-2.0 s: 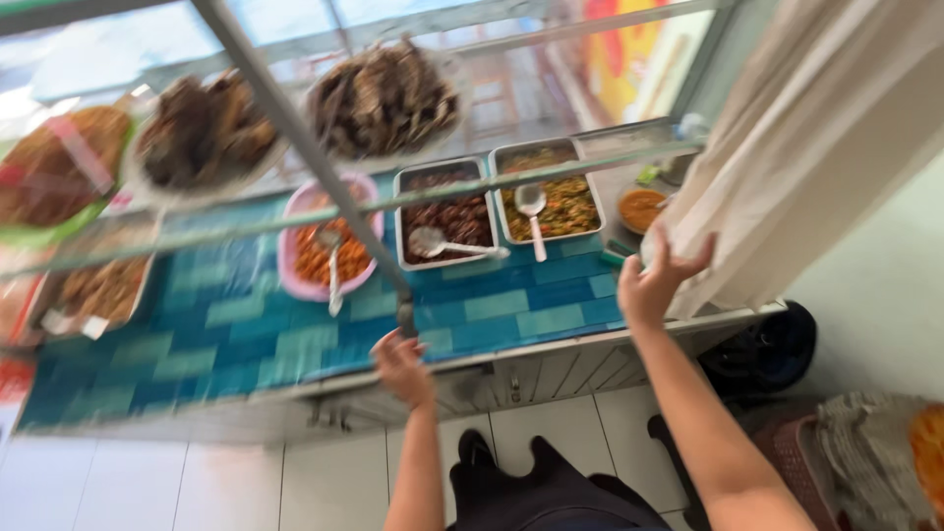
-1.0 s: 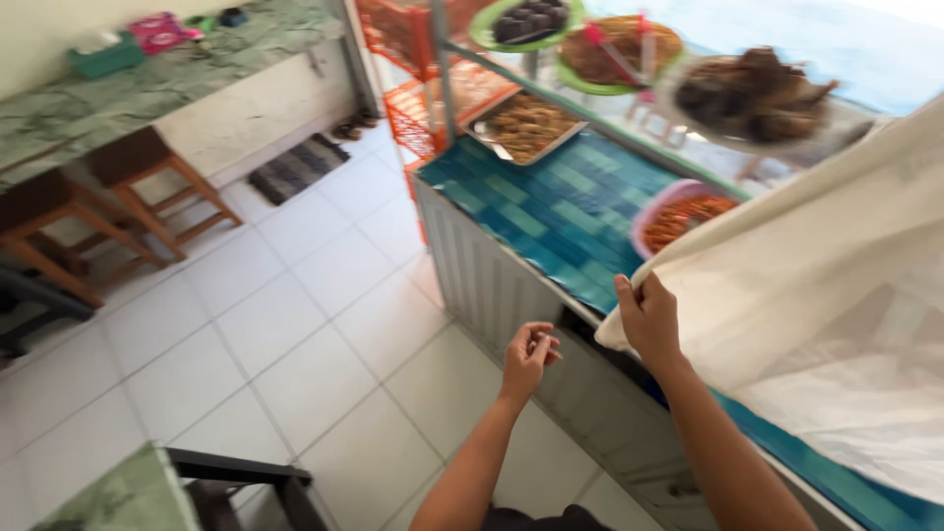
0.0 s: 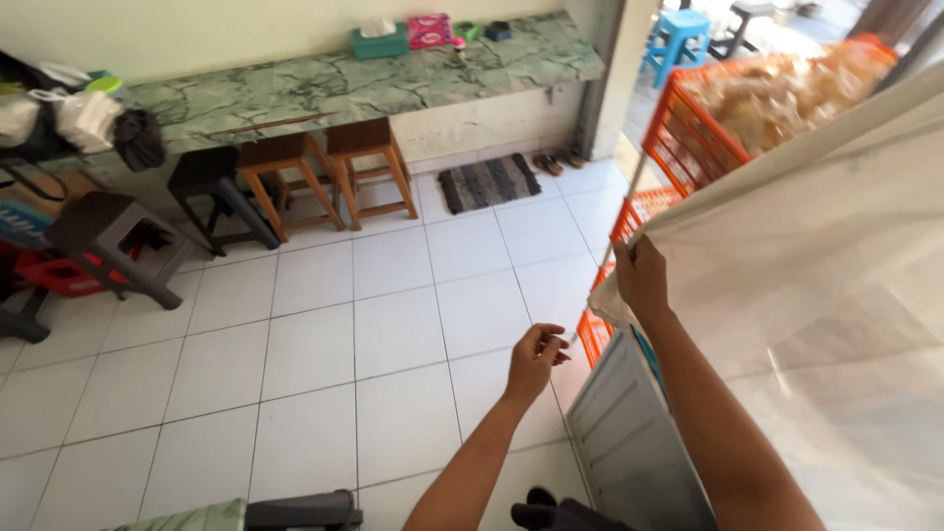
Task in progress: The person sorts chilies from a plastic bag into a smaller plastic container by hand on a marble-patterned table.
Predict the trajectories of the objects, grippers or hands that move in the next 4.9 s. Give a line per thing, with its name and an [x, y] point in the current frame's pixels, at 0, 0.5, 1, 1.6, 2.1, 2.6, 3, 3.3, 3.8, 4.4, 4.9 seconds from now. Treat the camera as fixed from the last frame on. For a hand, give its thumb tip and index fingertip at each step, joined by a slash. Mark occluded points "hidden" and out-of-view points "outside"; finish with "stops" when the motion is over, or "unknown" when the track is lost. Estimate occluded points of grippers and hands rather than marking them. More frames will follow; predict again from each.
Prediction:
cream cloth curtain: [819, 295] [585, 125] hidden hidden hidden hidden hidden hidden hidden hidden hidden
left hand: [554, 341]/[561, 335] [478, 203]/[480, 197] [354, 300]/[353, 290] [283, 468]/[276, 463] [228, 288]/[228, 291] [139, 193]/[129, 198] [28, 181]/[3, 180] outside outside outside outside
right hand: [616, 241]/[627, 255] [519, 116]/[527, 118] [381, 194]/[388, 198] [299, 405]/[310, 400] [245, 235]/[250, 241] [194, 148]/[187, 154] [69, 130]/[57, 134] outside outside outside outside

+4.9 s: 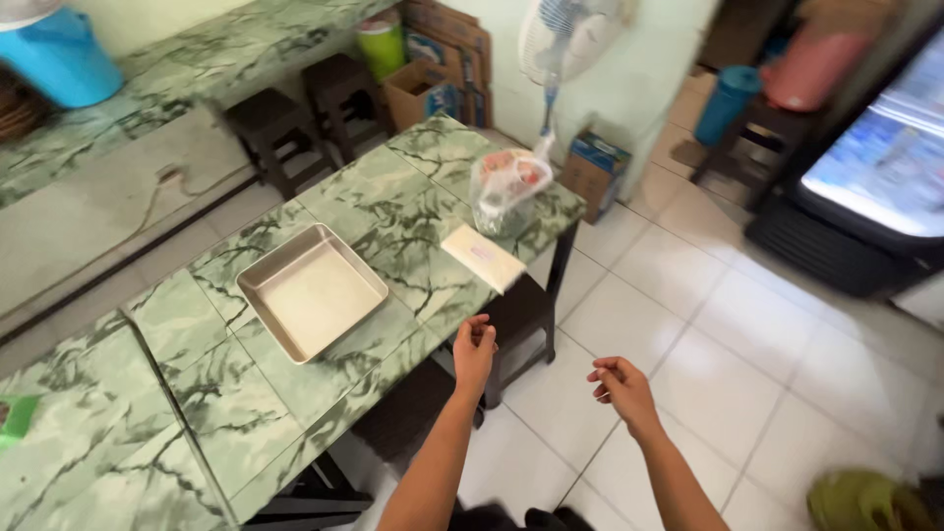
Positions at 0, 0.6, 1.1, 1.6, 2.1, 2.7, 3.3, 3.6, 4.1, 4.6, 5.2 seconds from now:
translucent white plastic bag: [507, 189] [507, 189] [511, 174] [505, 176] [502, 151] [506, 151] [528, 153] [511, 105] [511, 105] [515, 161] [500, 177]
clear bag of green chilies: [501, 217] [501, 217] [501, 217] [501, 217] [488, 198] [505, 192] [516, 146] [501, 186] [456, 237] [424, 231] [432, 237]
clear bag of red chilies: [509, 168] [509, 168] [509, 168] [509, 168] [509, 168] [509, 168] [509, 168] [509, 168] [509, 168] [511, 172] [490, 174]
left hand: [492, 327]/[489, 318] [490, 186]/[488, 179] [512, 175]/[501, 174] [485, 186]/[462, 165] [483, 194]/[467, 165] [486, 195]/[468, 165] [520, 203]/[506, 184] [482, 166]/[456, 172] [458, 196]/[437, 213] [437, 201]/[403, 202] [448, 213]/[413, 210]
right hand: [603, 367]/[596, 363] [584, 203]/[580, 201] [532, 152]/[527, 157] [528, 189]/[535, 199] [501, 188]/[473, 170] [516, 157]/[510, 159] [529, 99]/[520, 105] [506, 135]/[503, 142] [495, 160]/[483, 157] [520, 170]/[496, 153] [490, 166]/[477, 143]

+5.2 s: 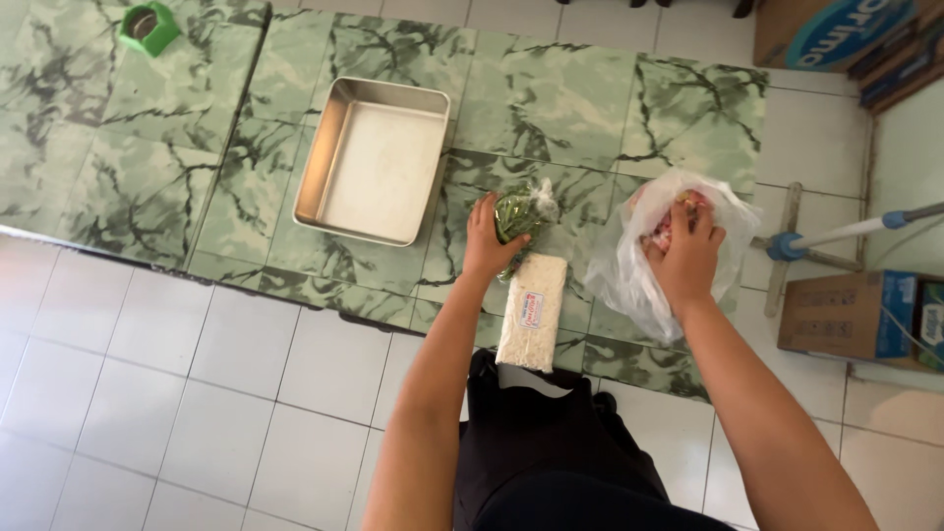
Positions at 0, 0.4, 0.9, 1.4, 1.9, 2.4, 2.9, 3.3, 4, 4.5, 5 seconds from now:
translucent white plastic bag: [667, 254] [654, 243] [605, 244] [605, 244] [605, 244] [605, 244] [605, 244] [605, 244] [605, 244] [605, 244] [626, 251]
clear bag of green chilies: [518, 218] [509, 223] [473, 221] stops
clear bag of red chilies: [679, 224] [647, 220] [621, 227] [621, 227] [621, 227] [621, 227] [621, 227] [621, 227] [621, 227] [621, 227] [625, 234]
dark brown plastic stool: [538, 378] [538, 378] [538, 378] [538, 378] [486, 373] [469, 401] [475, 431] [452, 423] stops
left hand: [526, 238]/[496, 193] [515, 244]/[479, 203] [446, 272]/[420, 245] [432, 479]/[424, 470] [436, 499]/[433, 489] outside outside outside [436, 486]/[442, 487] [528, 388]/[522, 383] [614, 259]/[615, 247]
right hand: [649, 247]/[674, 205] [640, 252]/[659, 205] [541, 370]/[545, 376] [511, 380]/[539, 379] [501, 393]/[548, 373] [475, 462]/[513, 425] [471, 510]/[486, 493] [465, 493]/[464, 457] [543, 412]/[530, 399] [634, 390]/[629, 380] [651, 276]/[671, 242]

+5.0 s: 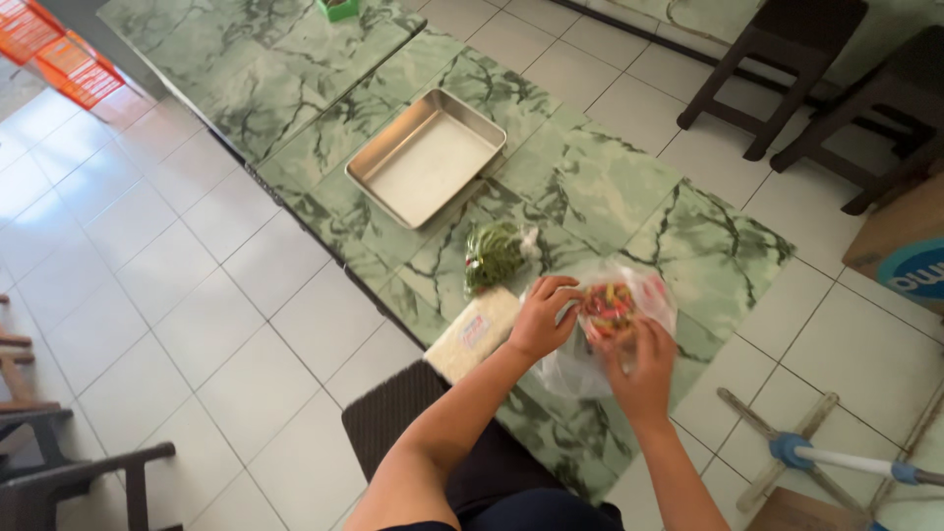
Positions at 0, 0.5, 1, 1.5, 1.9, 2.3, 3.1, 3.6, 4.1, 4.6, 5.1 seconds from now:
translucent white plastic bag: [605, 327] [612, 331] [579, 337] [545, 355] [485, 387] [292, 401] [242, 236] [249, 106] [282, 73] stops
clear bag of green chilies: [496, 254] [496, 254] [496, 254] [496, 254] [496, 254] [496, 254] [496, 254] [496, 254] [496, 254] [503, 244] [467, 233]
clear bag of red chilies: [611, 311] [622, 322] [584, 332] [558, 355] [489, 383] [292, 398] [236, 229] [243, 99] [280, 63] stops
flat white tempeh packet: [475, 335] [475, 335] [465, 347] [443, 393] [407, 425] [253, 447] [202, 271] [233, 137] [259, 131] [276, 145] [288, 140]
left hand: [576, 309]/[581, 297] [513, 348]/[499, 281] [474, 370]/[434, 320] [421, 403]/[450, 386] [374, 448]/[408, 415] [202, 466]/[243, 437] [158, 265]/[190, 249] [200, 114]/[229, 112] [235, 112]/[253, 98] [264, 132]/[271, 114] [272, 128]/[279, 107]
right hand: [606, 345]/[637, 321] [606, 330]/[657, 291] [554, 368]/[615, 313] [531, 388]/[577, 360] [460, 422]/[507, 384] [256, 444]/[306, 391] [206, 258]/[254, 228] [221, 109]/[260, 88] [263, 113]/[291, 102] [473, 223]/[518, 246] [428, 213]/[454, 219]

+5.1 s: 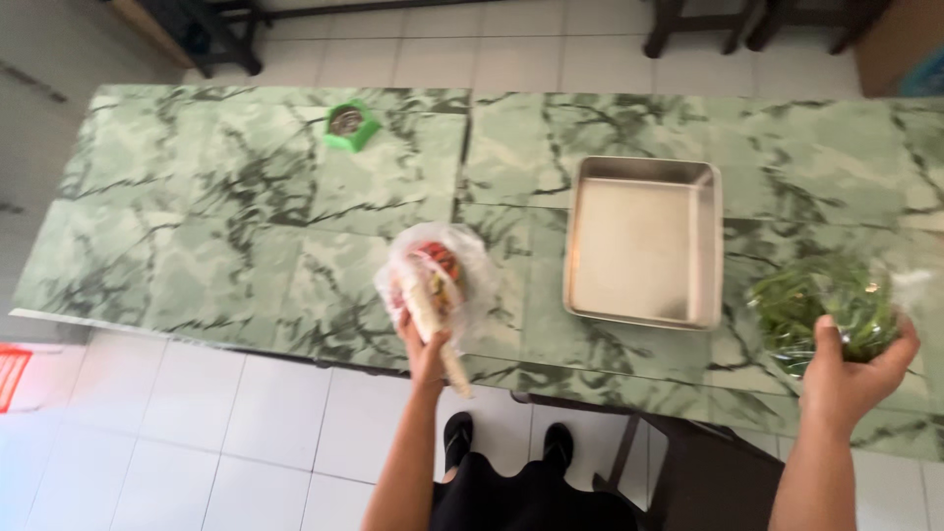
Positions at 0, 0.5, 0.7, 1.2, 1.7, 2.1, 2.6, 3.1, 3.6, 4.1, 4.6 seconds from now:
clear bag of green chilies: [826, 310] [479, 278] [476, 261] [483, 266] stops
flat white tempeh packet: [435, 330] [398, 315] [391, 330] [448, 379] [524, 391] [543, 364] [462, 389] [374, 463] [391, 486] [401, 522] outside
rectangular metal tray: [643, 242] [643, 242] [643, 242] [665, 243] [837, 266] [917, 270] [851, 268] stops
dark brown plastic stool: [559, 395] [559, 395] [559, 395] [559, 395] [559, 395] [559, 395] [559, 395] [563, 400] [538, 406] [533, 453] [467, 489]
left hand: [445, 335]/[422, 304] [399, 315]/[388, 282] [389, 334]/[384, 296] [454, 394]/[459, 347] [538, 408]/[535, 354] [558, 385]/[549, 334] [464, 408]/[473, 362] [370, 477]/[388, 429] [386, 503]/[403, 456] outside/[415, 488] outside/[398, 526]
right hand: [819, 323]/[884, 313] [469, 303]/[493, 264] [458, 303]/[490, 263] [598, 318]/[600, 313] [750, 342]/[747, 334] [819, 339]/[836, 326] [568, 424]/[583, 411] [550, 383]/[563, 407] [506, 419]/[519, 419] [486, 472]/[497, 471] outside/[450, 525]

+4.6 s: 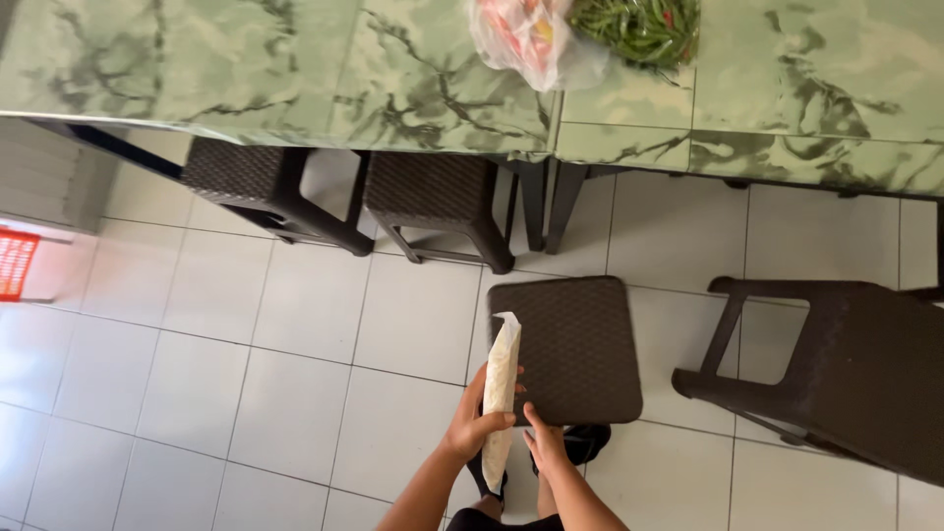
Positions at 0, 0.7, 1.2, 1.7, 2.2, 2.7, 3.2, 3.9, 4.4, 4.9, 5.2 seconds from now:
translucent white plastic bag: [527, 37] [527, 37] [527, 37] [527, 37] outside [517, 8] [515, 22] [510, 25] [507, 27] [489, 8] [489, 8]
clear bag of red chilies: [524, 21] [524, 21] [524, 21] [524, 21] [524, 21] [524, 21] [524, 21] outside outside outside outside
flat white tempeh packet: [500, 401] [637, 345] [824, 320] [853, 135] [759, 7] [796, 6] stops
dark brown plastic stool: [566, 350] [550, 366] [550, 366] [550, 366] hidden hidden hidden hidden hidden hidden hidden
left hand: [508, 423]/[511, 362] [681, 349]/[620, 315] [816, 321]/[775, 288] [737, 154]/[724, 130] [553, 32]/outside [492, 57]/[461, 16] [470, 86]/[449, 19] [480, 91]/[447, 31] [479, 97]/[451, 31] [464, 104]/[439, 46] [494, 65]/[493, 40]
right hand: [524, 394]/[542, 392] [671, 385]/[662, 331] [843, 336]/[821, 301] [878, 135]/[871, 101] [772, 5]/outside [672, 68]/outside [652, 90]/[700, 11] [489, 26]/outside outside outside outside

